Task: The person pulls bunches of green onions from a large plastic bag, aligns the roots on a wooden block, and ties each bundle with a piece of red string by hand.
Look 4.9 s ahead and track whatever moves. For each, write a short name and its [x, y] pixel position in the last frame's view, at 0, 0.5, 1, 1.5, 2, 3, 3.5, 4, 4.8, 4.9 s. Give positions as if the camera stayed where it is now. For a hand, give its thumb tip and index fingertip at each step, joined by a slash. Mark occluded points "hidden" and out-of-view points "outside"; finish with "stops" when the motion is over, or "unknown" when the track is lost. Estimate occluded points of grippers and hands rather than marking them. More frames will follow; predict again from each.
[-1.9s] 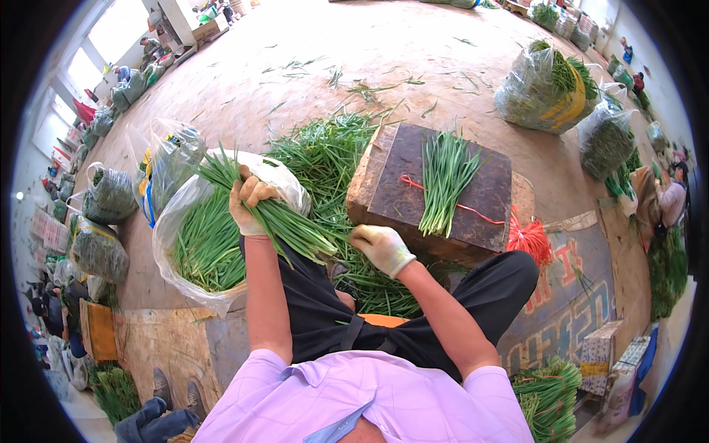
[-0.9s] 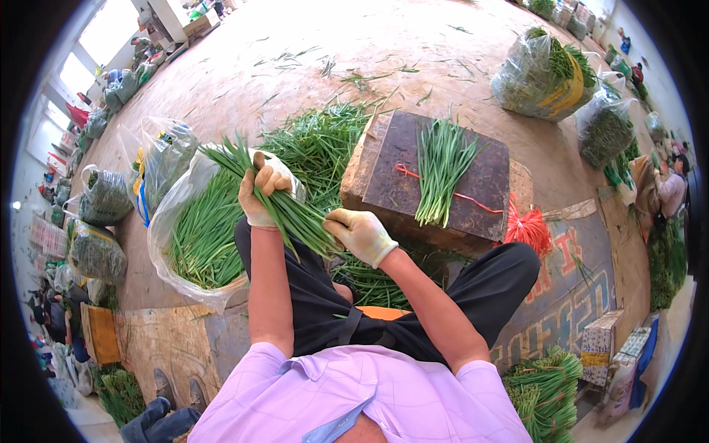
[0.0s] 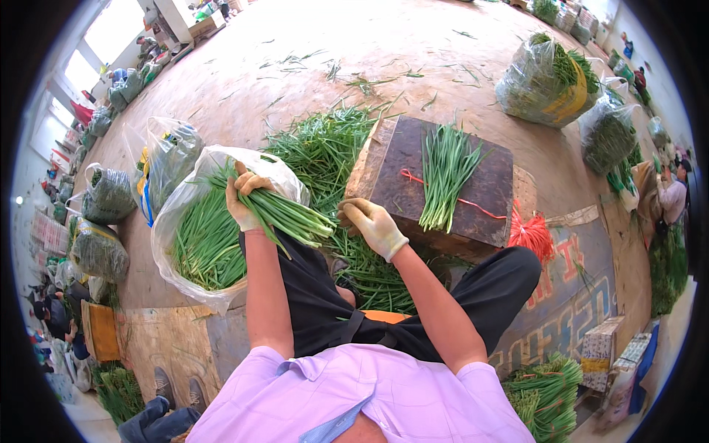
bunch of green onions: [269, 206] [266, 200] [269, 179] [266, 191] [362, 191] [355, 213] [360, 212] [368, 209] [386, 216] [380, 218]
left hand: [231, 178]/[238, 163] [228, 174]/[238, 164] [275, 157]/[281, 159] [262, 166]/[265, 172] [310, 172]/[314, 178] [361, 221]/[375, 210] [375, 234]/[384, 225] [381, 228]/[386, 220] [393, 237]/[398, 231] [386, 236]/[391, 231]
right hand: [347, 209]/[344, 203] [391, 265]/[392, 247] [320, 218]/[331, 214] [382, 253]/[388, 235] [363, 227]/[363, 221] [378, 208]/[378, 200] [361, 182]/[365, 176] [394, 179]/[392, 179] [348, 171]/[361, 155] [335, 173]/[344, 180]

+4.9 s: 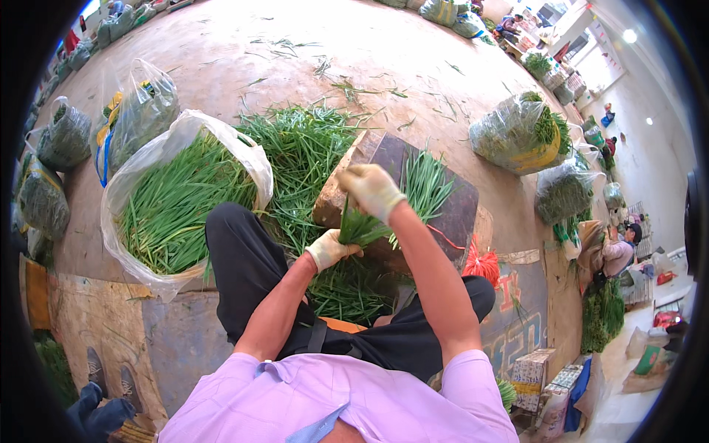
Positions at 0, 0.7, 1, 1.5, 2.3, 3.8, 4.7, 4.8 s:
bunch of green onions: [357, 229] [342, 215] [344, 213] [346, 216] [312, 218] [299, 186] [279, 195] [279, 195]
left hand: [360, 248]/[365, 244] [357, 228]/[360, 227] [356, 232]/[357, 229] [359, 227]/[359, 223] [311, 199]/[314, 184] [318, 195]/[323, 181] [245, 163]/[254, 155] [244, 163]/[254, 155]
right hand: [336, 177]/[340, 186] [372, 195]/[366, 192] [340, 195]/[340, 185] [343, 192]/[343, 178] [348, 252]/[352, 246] [329, 215]/[338, 199] [351, 231]/[356, 220] [351, 229]/[356, 219]

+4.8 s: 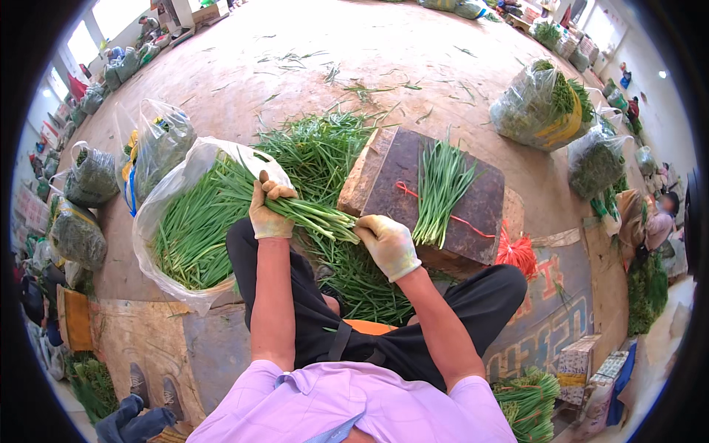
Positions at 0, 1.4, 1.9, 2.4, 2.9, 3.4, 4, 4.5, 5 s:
bunch of green onions: [290, 207] [286, 197] [284, 211] [362, 146] [490, 164] [450, 198] hidden hidden hidden
left hand: [253, 182]/[261, 174] [260, 178]/[263, 171] [261, 184]/[266, 180] [391, 164]/[387, 153] [438, 167]/[425, 130] [427, 221]/[420, 205] [219, 265]/[214, 258] [272, 221]/[262, 208] [234, 232]/[218, 226]
right hand: [360, 231]/[365, 220] [338, 237]/[340, 218] [393, 204]/[391, 199] [378, 186]/[386, 161] [461, 179]/[468, 173] [454, 218]/[464, 211] [423, 189]/[428, 170] [401, 189]/[400, 163] [256, 203]/[257, 174]

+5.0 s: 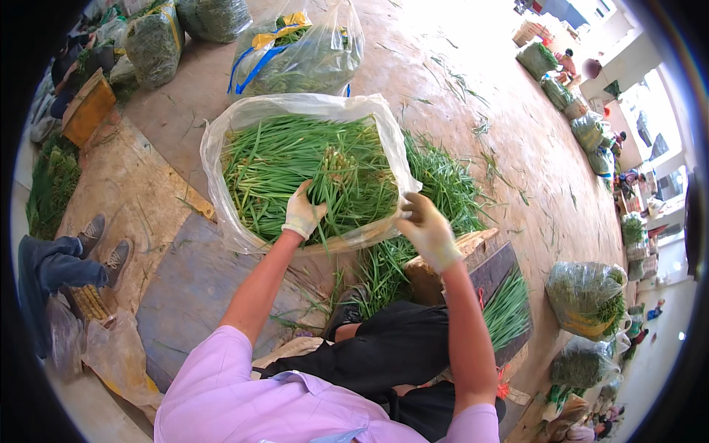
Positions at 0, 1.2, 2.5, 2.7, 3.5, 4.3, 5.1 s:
bunch of green onions: [330, 177] [455, 195] [465, 251] [446, 250] [454, 285] [551, 323] [514, 327]
left hand: [329, 205]/[316, 183] [386, 261]/[391, 246] [490, 223]/[494, 227] [473, 211]/[477, 218] [435, 292]/[436, 276] [381, 317]/[378, 297] [495, 337]/[517, 282]
right hand: [398, 224]/[413, 194] [518, 207]/[513, 199] [450, 284]/[473, 274] [414, 301]/[419, 302] [489, 277]/[478, 266] [599, 309]/[575, 319] [552, 313]/[537, 317]

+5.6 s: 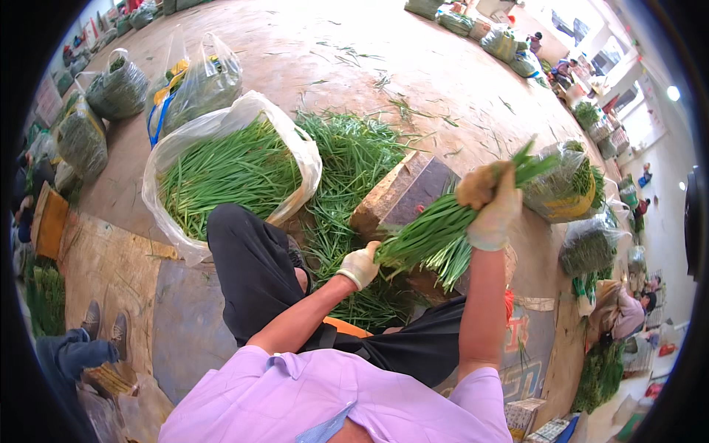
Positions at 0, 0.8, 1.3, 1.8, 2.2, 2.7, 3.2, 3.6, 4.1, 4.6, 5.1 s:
bunch of green onions: [454, 213] [376, 183] [320, 164] [259, 157] [263, 165] [265, 165] [262, 171] [263, 174] [263, 171] [269, 168] [279, 177]
left hand: [372, 261]/[370, 247] [387, 207]/[383, 177] [332, 156]/[333, 154] [245, 135]/[248, 128] [250, 141]/[257, 124] [260, 151]/[268, 124] [233, 145]/[236, 126] [245, 147]/[256, 125] [247, 147]/[257, 127] [257, 146]/[268, 127] [266, 143]/[273, 133]
right hand: [515, 161]/[494, 183] [377, 156]/[373, 146] [336, 246]/[335, 219] [346, 273]/[348, 272] [358, 156]/[368, 136] [312, 193]/[315, 183] [366, 278]/[364, 269] [331, 220]/[318, 198] [333, 240]/[329, 226] [323, 230]/[318, 216] [329, 250]/[331, 246]

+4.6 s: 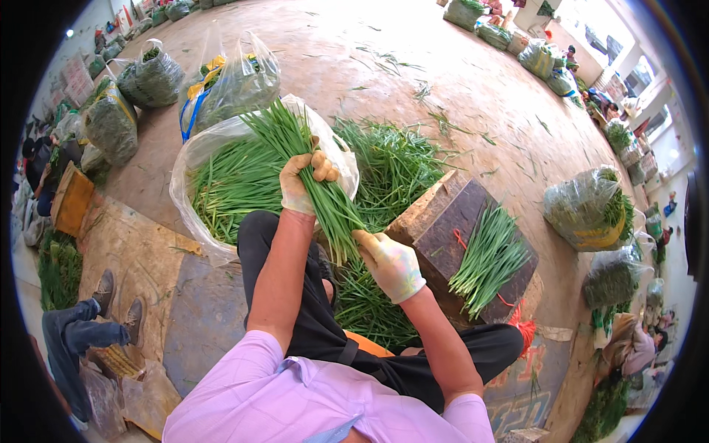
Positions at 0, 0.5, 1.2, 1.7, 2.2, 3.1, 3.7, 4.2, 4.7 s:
bunch of green onions: [314, 181] [322, 189] [330, 185] [333, 186] [335, 184] [316, 178] [320, 181] [347, 182] [376, 212]
left hand: [303, 156]/[315, 138] [311, 153]/[318, 143] [317, 154]/[322, 143] [318, 157]/[324, 151] [324, 160]/[327, 153] [281, 147]/[289, 142] [286, 148]/[295, 143] [347, 166]/[360, 161] [385, 212]/[388, 214]
right hand: [363, 249]/[359, 235] [365, 268]/[368, 265] [370, 229]/[375, 213] [387, 228]/[389, 222] [376, 217]/[386, 209] [397, 257]/[401, 245] [392, 259]/[395, 247] [346, 257]/[364, 213] [369, 264]/[388, 243]

